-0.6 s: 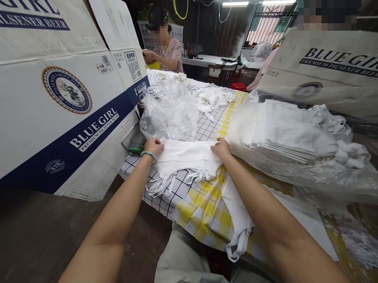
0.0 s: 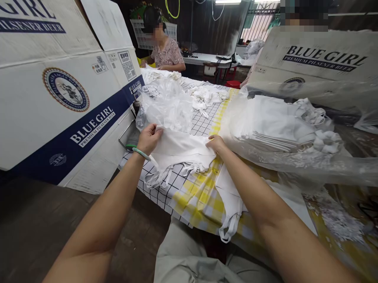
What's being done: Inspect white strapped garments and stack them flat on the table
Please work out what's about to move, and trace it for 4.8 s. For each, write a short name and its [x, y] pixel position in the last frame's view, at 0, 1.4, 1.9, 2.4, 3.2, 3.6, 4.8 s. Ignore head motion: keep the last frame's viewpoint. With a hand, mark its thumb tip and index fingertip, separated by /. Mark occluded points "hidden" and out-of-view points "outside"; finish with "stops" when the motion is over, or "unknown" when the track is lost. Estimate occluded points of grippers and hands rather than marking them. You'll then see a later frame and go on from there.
white strapped garment: [182, 148] [262, 198] [250, 188] [259, 194] [253, 191] [263, 199] [263, 199]
left hand: [162, 130]/[162, 130] [241, 176]/[236, 174] [233, 169]/[227, 163] [283, 201]/[284, 194] [296, 217]/[296, 200] [209, 161]/[209, 163] [158, 137]/[159, 138]
right hand: [207, 145]/[208, 139] [319, 218]/[311, 199] [305, 203]/[300, 192] [322, 276]/[314, 269] outside [232, 171]/[228, 170] [207, 139]/[206, 140]

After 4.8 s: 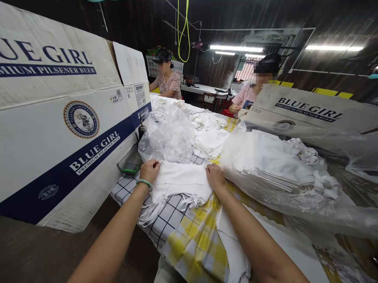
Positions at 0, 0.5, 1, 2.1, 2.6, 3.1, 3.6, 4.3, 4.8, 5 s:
white strapped garment: [181, 179] [181, 172] [262, 247] [276, 246] [270, 243] stops
white strapped garment: hidden hidden hidden [189, 187] [189, 187] [184, 180] [183, 179] [182, 179] [183, 173] [209, 198]
left hand: [158, 163]/[159, 164] [150, 159]/[150, 158] [177, 179]/[171, 173] [235, 205]/[230, 203] [251, 225]/[244, 203] [157, 169]/[153, 164] [159, 166]/[158, 164] [159, 167]/[157, 163] [171, 178]/[175, 170] [159, 201]/[165, 188]
right hand: [208, 168]/[206, 168] [212, 161]/[209, 161] outside/[351, 203] [323, 253]/[319, 243] [294, 251]/[295, 235] [210, 175]/[212, 173] [209, 171]/[210, 168] [207, 163]/[206, 164] [192, 146]/[195, 149] [263, 158]/[253, 157]

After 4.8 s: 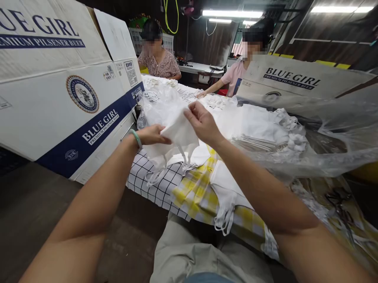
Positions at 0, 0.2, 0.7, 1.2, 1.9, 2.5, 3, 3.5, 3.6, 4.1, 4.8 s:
white strapped garment: [179, 135] [197, 142] [334, 277] [257, 196] [250, 189] [252, 191] [252, 191] [252, 191] [252, 191] [252, 191] hidden
white strapped garment: hidden hidden [172, 151] [172, 151] [172, 151] [172, 151] [179, 152] [178, 153] [179, 153] [182, 135] [278, 218]
left hand: [170, 145]/[172, 139] [161, 158]/[166, 150] [237, 208]/[232, 190] [233, 176]/[227, 169] [225, 165]/[226, 159] [234, 175]/[231, 164] [165, 147]/[163, 145] [158, 145]/[155, 144] [159, 145]/[155, 143] [150, 125]/[145, 122] [244, 192]/[235, 187]
right hand: [185, 110]/[188, 114] [230, 101]/[227, 106] outside [292, 199]/[296, 199] [289, 196]/[285, 186] [271, 191]/[273, 182] [218, 163]/[214, 163] [202, 144]/[202, 144] [202, 142]/[202, 142] [221, 127]/[222, 127] outside

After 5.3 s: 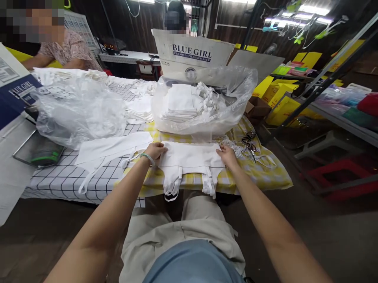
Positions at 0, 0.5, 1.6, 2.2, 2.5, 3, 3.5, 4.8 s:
white strapped garment: [113, 148] [113, 148] [113, 148] [113, 148] [113, 148] [113, 148] [118, 147] [162, 207]
left hand: [170, 148]/[165, 147] [177, 144]/[178, 139] [210, 161]/[211, 152] [178, 154]/[182, 149] [179, 156]/[181, 148] [176, 155]/[179, 147] [83, 148]/[76, 149] [117, 168]/[122, 159]
right hand: [216, 149]/[217, 147] [220, 155]/[220, 151] [219, 201]/[222, 195] [173, 191]/[175, 196] [169, 192]/[174, 195] [173, 196]/[179, 189] [142, 134]/[147, 134] [225, 226]/[215, 197]

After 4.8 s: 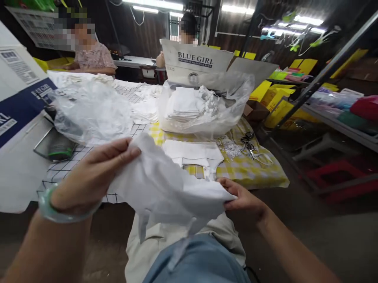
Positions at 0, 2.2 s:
left hand: [141, 151]/[142, 146] [175, 146]/[173, 143]
right hand: [226, 206]/[216, 184] [211, 149]/[213, 144]

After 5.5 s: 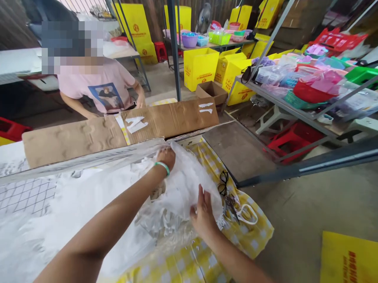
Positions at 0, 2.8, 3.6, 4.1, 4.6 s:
stack of white strapped garments: [186, 185] [166, 184] stops
clear plastic bag of garments: [145, 204] [173, 184] [176, 172] [181, 171] [181, 171]
right hand: [193, 205]/[194, 187] [178, 164]/[179, 160] [156, 176]/[161, 160] outside/[9, 281] [67, 240]/[56, 230]

